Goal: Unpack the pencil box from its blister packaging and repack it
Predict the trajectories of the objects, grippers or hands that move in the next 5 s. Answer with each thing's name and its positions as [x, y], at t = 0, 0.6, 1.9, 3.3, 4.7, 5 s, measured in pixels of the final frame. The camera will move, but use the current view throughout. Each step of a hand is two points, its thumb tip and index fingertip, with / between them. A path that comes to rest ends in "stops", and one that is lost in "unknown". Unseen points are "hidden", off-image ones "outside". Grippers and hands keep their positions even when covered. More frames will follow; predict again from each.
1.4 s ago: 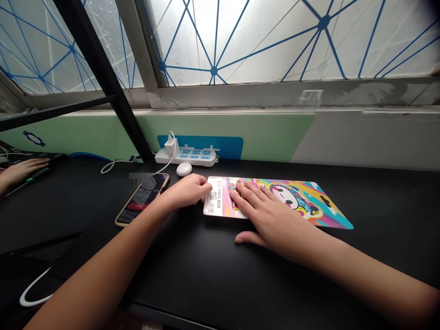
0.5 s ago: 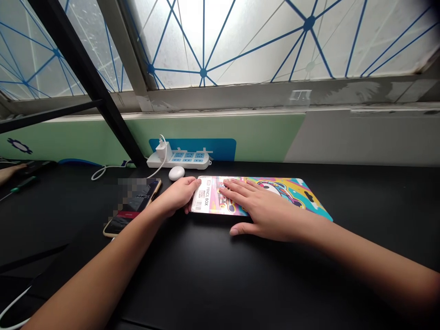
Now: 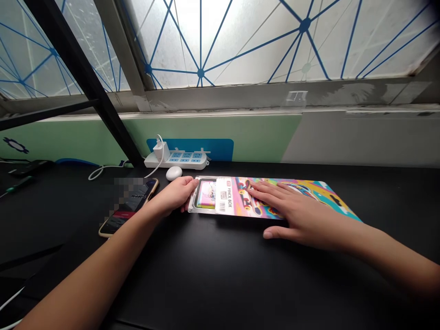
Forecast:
colorful printed backing card: [283, 199] [308, 202] [312, 202] [370, 199] [265, 236] [261, 235]
clear plastic blister tray: [206, 196] [221, 198] [222, 196] [234, 194] [252, 189] [252, 189]
green cartoon pencil box: [208, 194] [220, 195] [220, 193] [224, 193] [241, 186] [242, 187]
left hand: [199, 180]/[196, 190] [216, 187]/[215, 183] [214, 213]/[217, 189] [227, 200]/[230, 186] [240, 191]/[241, 182] [238, 192]/[238, 181]
right hand: [265, 234]/[248, 191] [264, 222]/[259, 193] [287, 211]/[270, 202] [314, 204]/[275, 195] [215, 246]/[210, 251] [226, 225]/[225, 231]

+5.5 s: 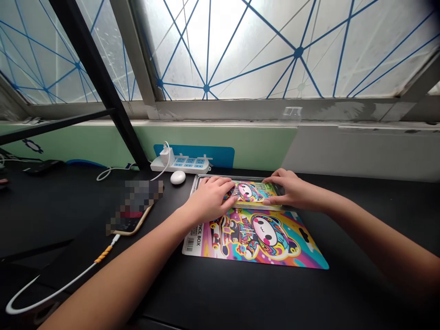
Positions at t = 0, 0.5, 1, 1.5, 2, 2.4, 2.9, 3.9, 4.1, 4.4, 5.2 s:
green cartoon pencil box: [241, 192] [241, 191] [244, 191] [256, 231] [247, 245] [258, 256] [260, 256] [257, 253] [254, 246] [249, 242] [250, 243]
left hand: [237, 197]/[237, 187] [232, 193]/[232, 188] [224, 193]/[220, 175] [225, 247]/[229, 233] [210, 266]/[203, 222] [209, 272]/[194, 211] [211, 277]/[200, 224] [213, 245]/[207, 240] [217, 253]/[206, 219] [215, 258]/[202, 212] [200, 240]/[213, 219]
right hand: [264, 201]/[262, 184] [261, 201]/[263, 184] [265, 201]/[270, 184] [306, 239]/[294, 229] [288, 274]/[281, 247] [304, 238]/[295, 238] [317, 236]/[291, 233] [308, 247]/[302, 228] [297, 245]/[287, 229] [255, 231]/[247, 226] [269, 234]/[255, 224]

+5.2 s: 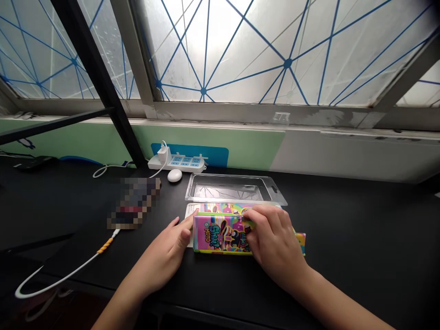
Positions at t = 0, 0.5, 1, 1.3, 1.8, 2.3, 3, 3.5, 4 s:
colorful printed backing card: [237, 210] [237, 210] [237, 210] [237, 210] [237, 210] [237, 210] [243, 226] [256, 232] [272, 255]
clear plastic blister tray: [235, 189] [235, 189] [235, 189] [235, 189] [235, 189] [235, 189] [242, 189] [230, 186] [225, 190]
green cartoon pencil box: [238, 233] [245, 244] [245, 242] [245, 237] [248, 234] [236, 177] [236, 188] [224, 185] [220, 189]
left hand: [195, 231]/[206, 213] [201, 245]/[195, 211] [199, 241]/[202, 218] [185, 245]/[192, 210] [204, 251]/[196, 207] [209, 179]/[207, 166] [225, 206]/[226, 189] [212, 190]/[210, 183] [219, 191]/[219, 184]
right hand: [255, 226]/[243, 217] [294, 329]/[279, 296] [298, 271]/[289, 227] [302, 254]/[288, 230] [296, 255]/[294, 231] [266, 192]/[268, 184] [253, 228]/[246, 216] [247, 228]/[247, 214] [259, 216]/[275, 220]

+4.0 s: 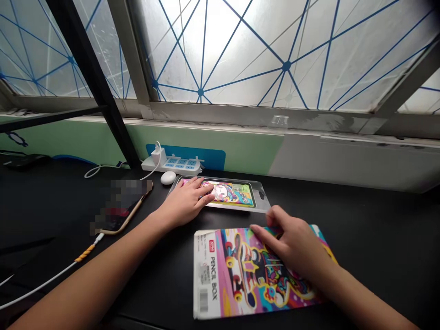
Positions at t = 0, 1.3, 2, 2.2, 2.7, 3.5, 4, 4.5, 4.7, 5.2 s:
colorful printed backing card: [265, 270] [326, 238] [332, 248] [325, 250] [326, 248] [313, 247] [278, 234] [244, 226] [244, 228] [246, 230]
clear plastic blister tray: [219, 194] [219, 218] [218, 223] [218, 225] [221, 229] [225, 226] [194, 220] hidden hidden hidden
green cartoon pencil box: [214, 192] [216, 215] [215, 221] [216, 223] [220, 225] [225, 224] [199, 218] hidden hidden hidden
left hand: [212, 194]/[214, 187] [213, 217]/[218, 203] [226, 226]/[226, 207] [233, 233]/[228, 210] [187, 172]/[200, 183] [178, 172]/[199, 183] [175, 171]/[198, 181] [171, 167]/[192, 179] stops
right hand: [254, 223]/[271, 228] [271, 208]/[275, 215] [270, 210]/[282, 223] [265, 209]/[277, 222] [271, 209]/[283, 222] [273, 221]/[272, 204] [220, 212]/[225, 196] [191, 203]/[202, 195] [219, 203]/[224, 194] [278, 186]/[267, 193]

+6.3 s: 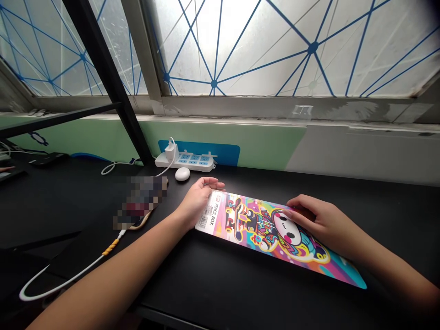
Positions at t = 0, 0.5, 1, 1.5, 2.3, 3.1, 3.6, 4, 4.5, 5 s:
colorful printed backing card: [272, 232] [271, 216] [249, 215] [247, 238] [265, 199] [251, 197] [251, 197] [270, 202] [271, 203] [275, 203]
clear plastic blister tray: hidden hidden [249, 203] [249, 219] [265, 205] hidden hidden hidden hidden [207, 196]
green cartoon pencil box: hidden hidden [249, 205] [250, 218] [263, 205] hidden hidden hidden hidden hidden
left hand: [215, 191]/[216, 182] [215, 175]/[218, 181] [218, 178]/[216, 188] [233, 233]/[242, 201] [233, 192]/[217, 159] [210, 174]/[209, 177] [209, 182]/[206, 177] [216, 186]/[213, 177] [214, 184]/[213, 180] [213, 186]/[213, 182]
right hand: [284, 211]/[287, 214] [296, 210]/[309, 204] [295, 221]/[300, 227] [270, 238]/[265, 208] [297, 213]/[300, 186] [286, 217]/[278, 206] [262, 223]/[256, 198] [216, 228]/[212, 194] [223, 231]/[217, 194] [245, 234]/[236, 197]

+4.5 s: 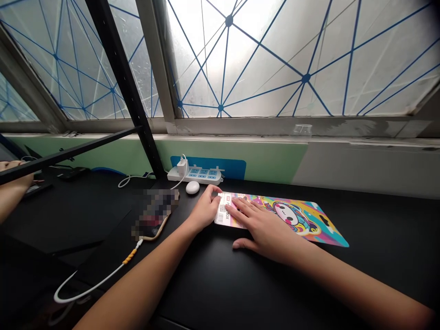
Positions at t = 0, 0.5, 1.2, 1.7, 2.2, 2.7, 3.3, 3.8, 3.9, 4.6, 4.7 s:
colorful printed backing card: [278, 217] [282, 217] [296, 219] [314, 223] [328, 223] [365, 221] [265, 244] [259, 246] stops
clear plastic blister tray: hidden [216, 209] [219, 206] [230, 206] [234, 207] [231, 206] [253, 202] stops
green cartoon pencil box: hidden hidden [222, 205] [228, 205] [231, 206] [227, 205] [247, 201] [250, 202] [248, 202] [245, 197] [247, 196]
left hand: [223, 198]/[222, 194] [222, 200]/[222, 196] [210, 195]/[212, 191] [204, 193]/[206, 189] [248, 217]/[242, 199] [238, 210]/[236, 198] [256, 208]/[253, 196] [252, 210]/[250, 197] [252, 210]/[250, 197] [225, 199]/[225, 186] [223, 198]/[224, 186]
right hand: [233, 245]/[226, 207] [254, 248]/[244, 211] [272, 251]/[260, 213] [288, 236]/[276, 214] [312, 229]/[286, 216] [343, 230]/[315, 208] [230, 255]/[223, 237] [265, 203]/[265, 194] [264, 203]/[265, 193] [264, 202]/[270, 197] [270, 203]/[273, 198]

